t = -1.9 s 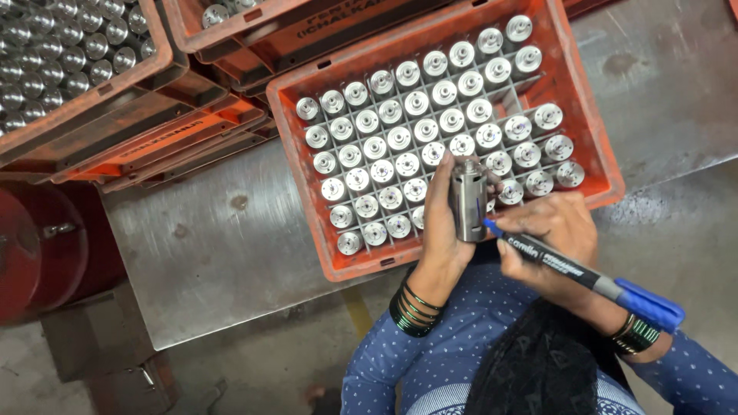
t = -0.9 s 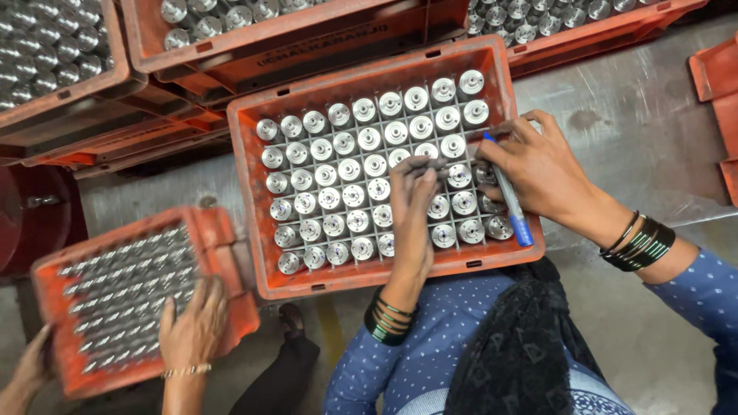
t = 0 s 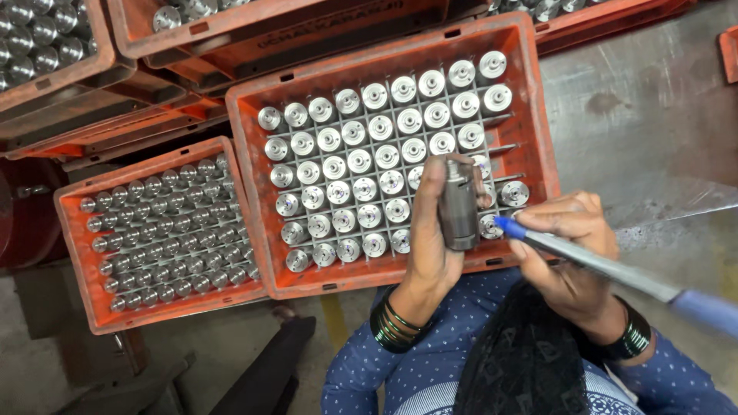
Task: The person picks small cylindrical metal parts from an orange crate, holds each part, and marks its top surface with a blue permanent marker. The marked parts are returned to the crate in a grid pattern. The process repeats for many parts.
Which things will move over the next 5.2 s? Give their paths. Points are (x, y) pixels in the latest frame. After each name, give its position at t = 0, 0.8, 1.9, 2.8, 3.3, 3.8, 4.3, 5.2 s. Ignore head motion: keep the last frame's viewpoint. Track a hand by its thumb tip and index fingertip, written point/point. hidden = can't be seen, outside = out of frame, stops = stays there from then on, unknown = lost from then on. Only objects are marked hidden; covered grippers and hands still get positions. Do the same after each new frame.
blue permanent marker: (617, 271) (579, 287) (616, 234) (540, 271) (534, 293) (610, 273) (605, 262) (602, 256)
metal cylinder: (459, 205) (445, 212) (497, 135) stops
metal cylinder: (480, 167) (480, 167) (478, 169) (439, 225) (434, 227) (466, 184) (502, 166) (502, 166)
metal cylinder: (441, 175) (441, 175) (441, 175) (441, 175) (441, 175) (442, 175) (443, 176) (407, 185)
left hand: (431, 167)/(464, 165) (414, 168)/(444, 174) (476, 176)/(504, 147) (421, 191)/(454, 191) (415, 186)/(443, 191) (489, 193)/(469, 171) (474, 179)/(467, 139) (386, 154)/(409, 135)
right hand: (510, 236)/(526, 218) (477, 227)/(495, 222) (538, 206)/(557, 193) (465, 239)/(479, 231) (463, 251)/(476, 249) (528, 231)/(550, 219) (529, 222)/(552, 212) (523, 218)/(545, 207)

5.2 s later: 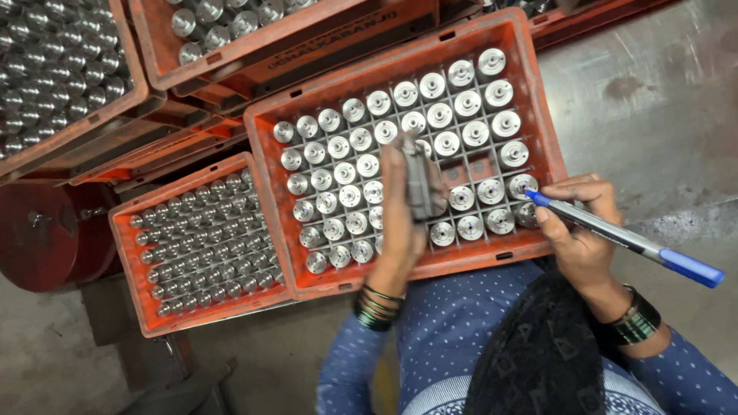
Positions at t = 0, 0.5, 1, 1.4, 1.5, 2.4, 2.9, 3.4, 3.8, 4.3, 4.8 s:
blue permanent marker: (624, 239) (542, 264) (530, 295) (537, 288) (591, 269) (624, 242) (616, 239) (553, 272) (550, 267) (526, 283) (539, 271)
metal cylinder: (417, 180) (452, 218) (448, 221) (446, 218) (455, 184) (483, 166) stops
metal cylinder: (424, 177) (424, 177) (424, 177) (424, 177) (425, 177) (428, 175) (384, 198) (439, 215) (441, 223) stops
left hand: (391, 150)/(415, 131) (434, 195)/(450, 187) (430, 182)/(448, 183) (434, 182)/(442, 180) (474, 183)/(454, 167) (413, 194)/(447, 165) (370, 179)/(377, 151) (416, 185)/(443, 177) (417, 185)/(441, 187) (417, 188)/(438, 189) (408, 189)/(437, 190)
right hand: (537, 205)/(560, 192) (472, 229)/(483, 221) (468, 255)/(474, 247) (473, 251)/(483, 243) (510, 231)/(528, 221) (537, 208)/(559, 198) (530, 208)/(553, 199) (481, 248)/(494, 236) (471, 246)/(486, 230) (458, 251)/(469, 240) (465, 243)/(480, 235)

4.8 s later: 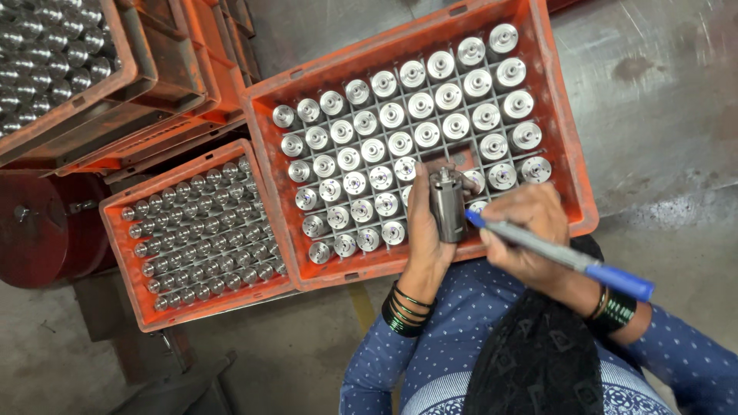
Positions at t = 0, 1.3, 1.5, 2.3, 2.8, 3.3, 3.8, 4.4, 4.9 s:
blue permanent marker: (559, 254) (624, 220) (623, 219) (620, 219) (570, 257) (556, 265) (546, 243) (595, 220) (604, 210)
metal cylinder: (449, 206) (465, 153) stops
metal cylinder: (406, 168) (407, 166) (407, 165) (421, 188) (449, 203) (449, 206) (445, 207) (439, 159) (437, 160)
left hand: (417, 172)/(447, 172) (471, 163)/(466, 126) (424, 166)/(404, 131) (398, 159)/(410, 139) (423, 172)/(452, 167) (426, 172)/(451, 168) (416, 171)/(440, 169) (445, 169)/(439, 140) (386, 170)/(373, 139)
right hand: (480, 226)/(498, 217) (538, 190)/(565, 178) (537, 191)/(563, 179) (534, 191)/(561, 179) (491, 241)/(509, 226) (479, 231)/(495, 222) (474, 221)/(489, 212) (511, 201)/(533, 186) (521, 197)/(543, 182)

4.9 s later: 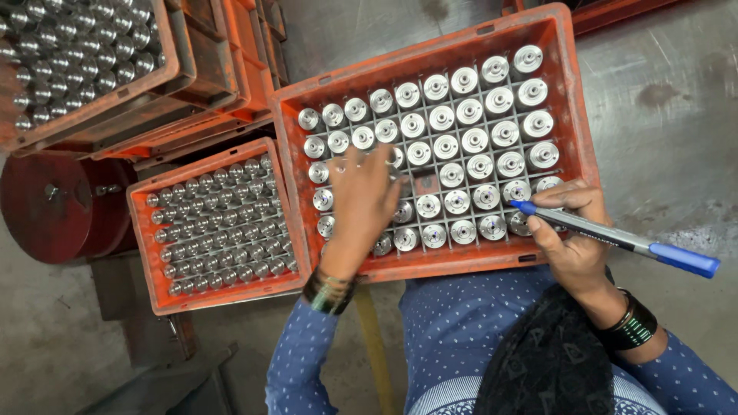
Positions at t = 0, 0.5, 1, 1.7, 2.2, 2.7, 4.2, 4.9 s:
blue permanent marker: (613, 236) (615, 240) (544, 283) (540, 281) (575, 250) (583, 247) (548, 290) (551, 283)
metal cylinder: (392, 180) (428, 215) (454, 222) (450, 220) (414, 186) (424, 180) stops
metal cylinder: (370, 188) (370, 188) (370, 188) (370, 188) (370, 188) (371, 187) (459, 221) (455, 218)
left hand: (400, 179)/(390, 148) (402, 185)/(443, 189) (438, 195)/(455, 190) (424, 184)/(447, 188) (424, 197)/(407, 167) (382, 196)/(362, 161) (448, 187)/(461, 187) (435, 184)/(455, 186)
right hand: (531, 216)/(554, 203) (527, 218)/(553, 205) (479, 239)/(488, 235) (476, 242)/(485, 240) (498, 226)/(519, 216) (504, 224)/(526, 211) (482, 244)/(490, 239) (483, 244)/(495, 237)

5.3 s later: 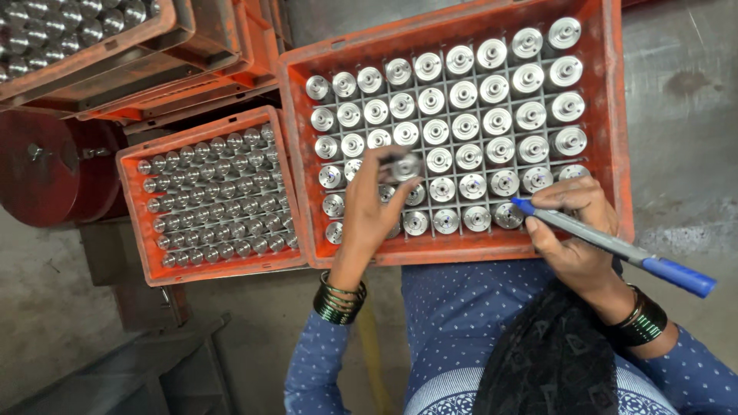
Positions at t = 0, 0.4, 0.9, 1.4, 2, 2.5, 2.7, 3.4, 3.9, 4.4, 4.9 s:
blue permanent marker: (613, 246) (621, 240) (623, 238) (634, 248) (568, 273) (581, 279) (571, 275) (619, 244) (621, 242) (623, 268) (568, 278)
metal cylinder: (353, 171) (359, 172) (335, 185) (475, 200) (481, 202) (478, 207) (474, 207) (366, 168) (375, 171) stops
metal cylinder: (331, 176) (331, 176) (331, 176) (331, 176) (331, 176) (331, 176) (331, 176) (325, 175) (320, 175) (469, 192) (474, 213)
left hand: (418, 178)/(398, 147) (367, 181)/(350, 153) (294, 196)/(312, 166) (452, 158)/(485, 162) (466, 171)/(480, 168) (460, 168)/(476, 171) (455, 166)/(470, 169) (373, 170)/(357, 144) (333, 179)/(313, 155) (444, 175)/(471, 157) (466, 182)/(478, 179)
right hand: (529, 214)/(553, 202) (536, 212)/(562, 199) (539, 211)/(566, 198) (541, 216)/(568, 203) (501, 223)/(514, 219) (505, 234)/(520, 225) (501, 232)/(516, 225) (534, 209)/(562, 200) (535, 212)/(562, 198) (533, 230)/(560, 221) (499, 228)/(513, 223)

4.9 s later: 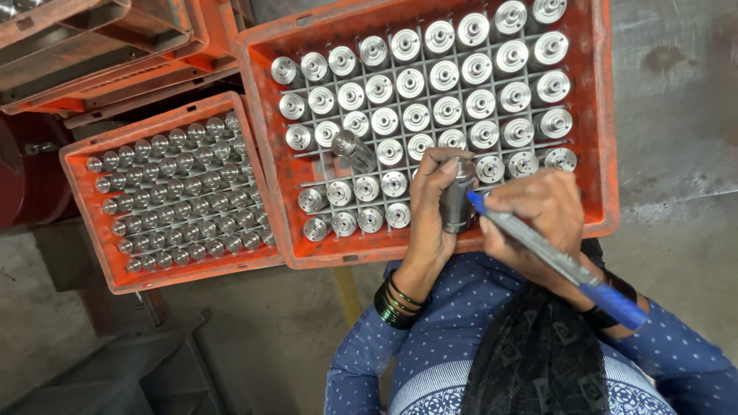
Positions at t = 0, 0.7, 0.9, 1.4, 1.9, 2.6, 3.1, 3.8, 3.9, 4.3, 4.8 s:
blue permanent marker: (557, 259) (556, 269) (563, 261) (603, 232) (601, 229) (599, 234) (539, 269) (542, 256) (542, 265) (577, 237) (586, 234)
metal cylinder: (458, 196) (458, 197) (450, 194) (323, 165) (333, 167) stops
metal cylinder: (311, 201) (311, 201) (311, 201) (311, 201) (313, 197) (412, 202) (446, 197) (440, 195) (434, 195) (306, 175) (308, 164)
left hand: (448, 164)/(461, 160) (438, 155)/(456, 160) (442, 164)/(434, 153) (335, 171)/(317, 152) (323, 206)/(307, 169) (388, 159)/(425, 166) (440, 166)/(456, 156) (411, 156)/(430, 160) (413, 160)/(420, 156) (322, 185)/(299, 158) (361, 194)/(342, 165)
right hand: (484, 211)/(500, 206) (487, 222)/(498, 217) (487, 222)/(503, 217) (515, 200)/(539, 188) (515, 200)/(540, 186) (515, 204)/(536, 193) (470, 223)/(483, 218) (470, 217)/(484, 208) (467, 230)/(483, 219) (498, 206)/(518, 196) (503, 204)/(526, 193)

